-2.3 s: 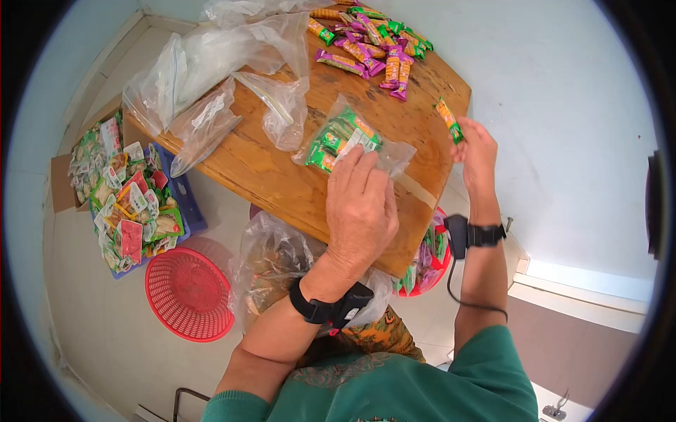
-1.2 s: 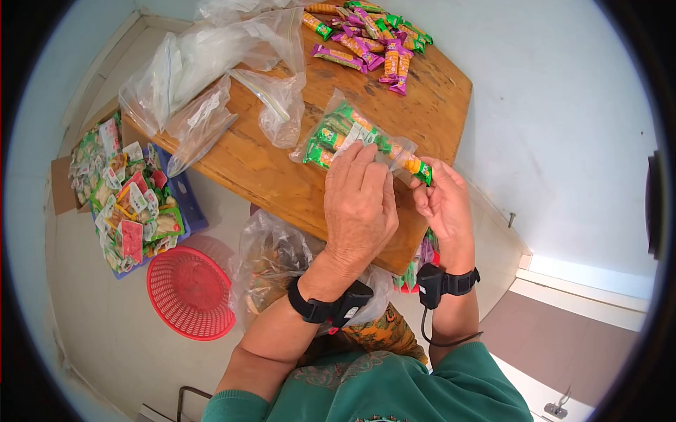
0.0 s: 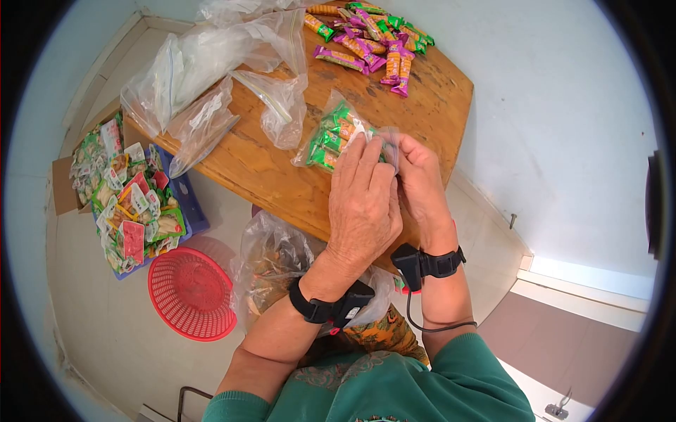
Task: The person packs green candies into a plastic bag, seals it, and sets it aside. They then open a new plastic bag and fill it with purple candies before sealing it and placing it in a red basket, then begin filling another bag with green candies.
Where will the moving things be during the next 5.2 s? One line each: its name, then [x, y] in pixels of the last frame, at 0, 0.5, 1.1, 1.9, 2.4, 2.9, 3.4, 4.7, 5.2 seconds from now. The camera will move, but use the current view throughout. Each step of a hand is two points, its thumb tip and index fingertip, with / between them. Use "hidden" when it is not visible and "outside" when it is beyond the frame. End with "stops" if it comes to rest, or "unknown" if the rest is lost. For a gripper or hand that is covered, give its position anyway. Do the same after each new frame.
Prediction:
clear zip bag of green candies: [344, 139] [337, 141] [335, 138] [319, 138] [331, 142] [344, 142] [347, 142] [341, 145] [342, 145]
green and orange wrapped candy: [318, 26] [318, 26] [318, 26] [316, 31] [315, 14] [418, 192] [399, 165] [400, 169] [399, 171]
left hand: [388, 179]/[388, 171] [380, 176]/[385, 156] [374, 170]/[381, 140] [361, 168]/[366, 132] [372, 170]/[374, 157] [375, 167]/[381, 156] [384, 166]/[385, 159] [371, 162]/[375, 135] [385, 168]/[390, 144]
right hand: [386, 146]/[376, 137] [371, 150]/[368, 140] [407, 81]/[402, 77] [319, 38]/[315, 23] [330, 28]/[325, 9] [434, 209]/[431, 186] [403, 183]/[409, 169] [409, 186]/[415, 173] [403, 182]/[408, 168]

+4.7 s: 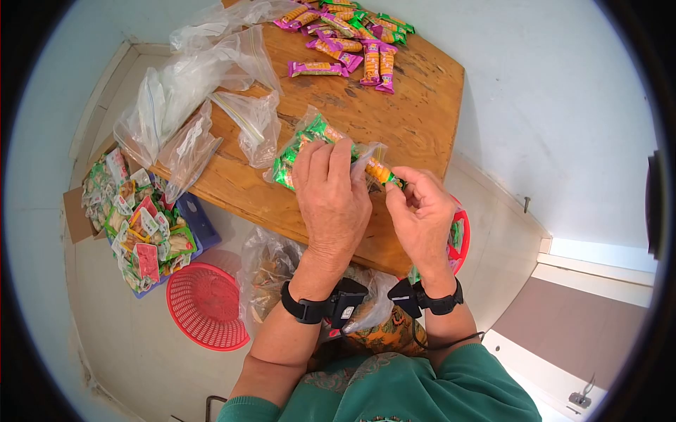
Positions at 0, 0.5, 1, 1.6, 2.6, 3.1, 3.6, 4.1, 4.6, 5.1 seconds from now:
clear zip bag of green candies: [317, 153] [317, 154] [318, 154] [320, 154] [320, 154] [318, 154] [324, 153] [370, 193] [420, 304] [444, 362]
left hand: [351, 166]/[348, 139] [366, 171]/[365, 145] [370, 171]/[367, 145] [371, 175]/[371, 149] [374, 177]/[370, 151] [362, 178]/[351, 137] [353, 181]/[353, 147] [347, 233]/[335, 189] [388, 299]/[378, 289] [410, 373]/[411, 355]
right hand: [394, 186]/[399, 171] [387, 183]/[391, 168] [380, 174]/[383, 161] [375, 159]/[379, 135] [369, 154]/[359, 135] [365, 155]/[355, 137] [386, 145]/[384, 137] [433, 199]/[428, 185] [475, 283]/[463, 268] [485, 344]/[488, 338]

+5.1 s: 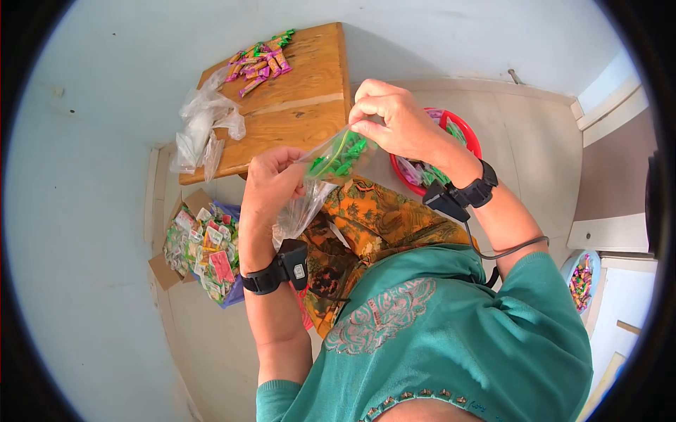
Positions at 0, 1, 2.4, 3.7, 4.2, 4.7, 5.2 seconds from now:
clear zip bag of green candies: [339, 156] [355, 177] [360, 185] [380, 211] [390, 221] [412, 221] [459, 144]
left hand: [300, 165]/[308, 160] [304, 178]/[318, 160] [304, 162]/[322, 167] [378, 194]/[383, 198] [395, 203]/[381, 217] [418, 208]/[407, 215] [369, 165]/[359, 171]
right hand: [358, 122]/[356, 117] [390, 110]/[379, 122] [387, 125]/[367, 149] [371, 152]/[373, 179] [407, 195]/[403, 181] [428, 215]/[439, 195] [468, 140]/[468, 145]

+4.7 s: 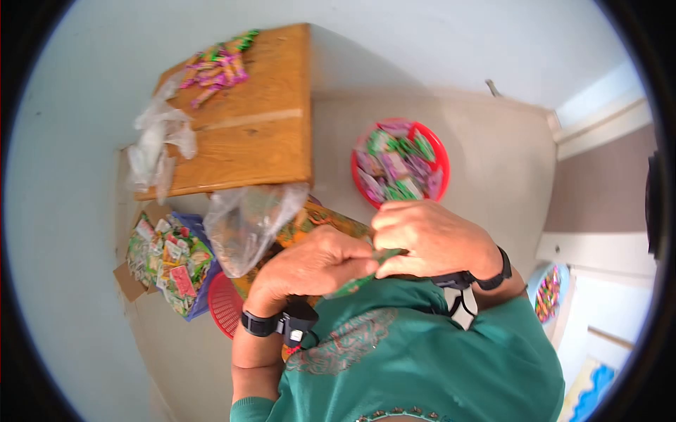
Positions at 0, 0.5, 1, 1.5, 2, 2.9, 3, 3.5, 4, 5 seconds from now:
clear zip bag of green candies: [368, 272] [427, 168] [423, 149] [417, 148] hidden hidden hidden hidden hidden hidden
clear zip bag with white label: [182, 139] [182, 139] [182, 139] [182, 139] [182, 139] [171, 150] [171, 164] [209, 210] [224, 239] [246, 249]
left hand: [374, 269]/[361, 273] [323, 205]/[313, 208] [305, 202]/[305, 208] [294, 200]/[296, 203] [293, 205]/[295, 210] [179, 253]/[188, 254] [177, 244]/[181, 231] [199, 250]/[195, 234] [182, 268]/[171, 246] [181, 253]/[188, 246]
right hand: [385, 273]/[398, 252] [438, 167]/[437, 172] [429, 145]/[433, 149] [402, 161]/[407, 165] [366, 130]/[369, 124] [169, 151]/[172, 139] [170, 158]/[175, 153] [222, 204]/[218, 195] [265, 217]/[265, 217] [275, 229]/[279, 244]

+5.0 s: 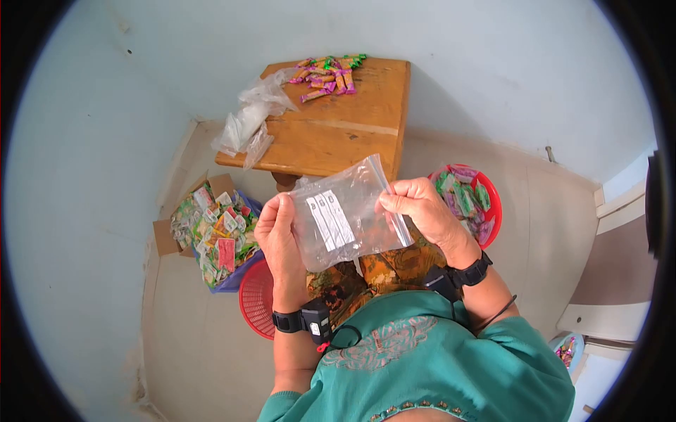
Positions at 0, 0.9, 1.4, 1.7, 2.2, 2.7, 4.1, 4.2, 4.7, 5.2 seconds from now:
clear zip bag with white label: [343, 214] [360, 183] [362, 186] [362, 187] [362, 187] [360, 188] [340, 178] [331, 173] [288, 127] [301, 134]
left hand: [284, 198]/[291, 195] [365, 199]/[364, 195] [355, 201]/[357, 199] [353, 202]/[358, 198] [360, 207]/[361, 202] [364, 208]/[363, 205] [329, 191]/[321, 190] [314, 176]/[306, 175] [301, 120]/[299, 123] [307, 121]/[304, 124]
right hand: [382, 197]/[378, 213] [368, 216]/[366, 193] [372, 205]/[367, 193] [372, 204]/[368, 195] [371, 203]/[370, 201] [368, 207]/[377, 214] [363, 174]/[363, 168] [354, 158]/[357, 158] [320, 132]/[326, 142] [328, 97]/[336, 106]

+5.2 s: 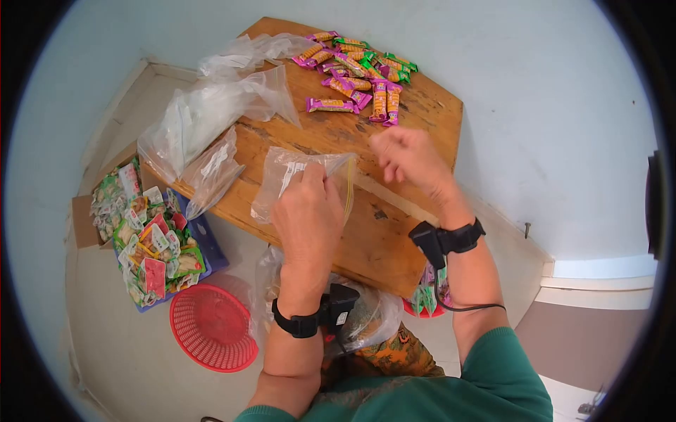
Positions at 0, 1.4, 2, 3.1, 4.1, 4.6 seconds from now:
clear zip bag with white label: [301, 185] [319, 184] [320, 183] [297, 190] stops
purple and orange wrapped candy: [393, 104] [375, 206] [316, 202] [286, 216] [277, 223] [280, 223]
purple and orange wrapped candy: [379, 100] [379, 100] [379, 100] [379, 100] [380, 97] [384, 196]
left hand: [328, 180]/[320, 182] [345, 182]/[343, 184] [356, 194]/[356, 193] [334, 192]/[331, 193] [330, 189]/[328, 188] [330, 187]/[329, 186]
right hand: [374, 140]/[375, 156] [385, 220]/[387, 204] [361, 221]/[355, 206] [336, 237]/[330, 220] [378, 109]/[389, 111] [398, 209]/[398, 193]

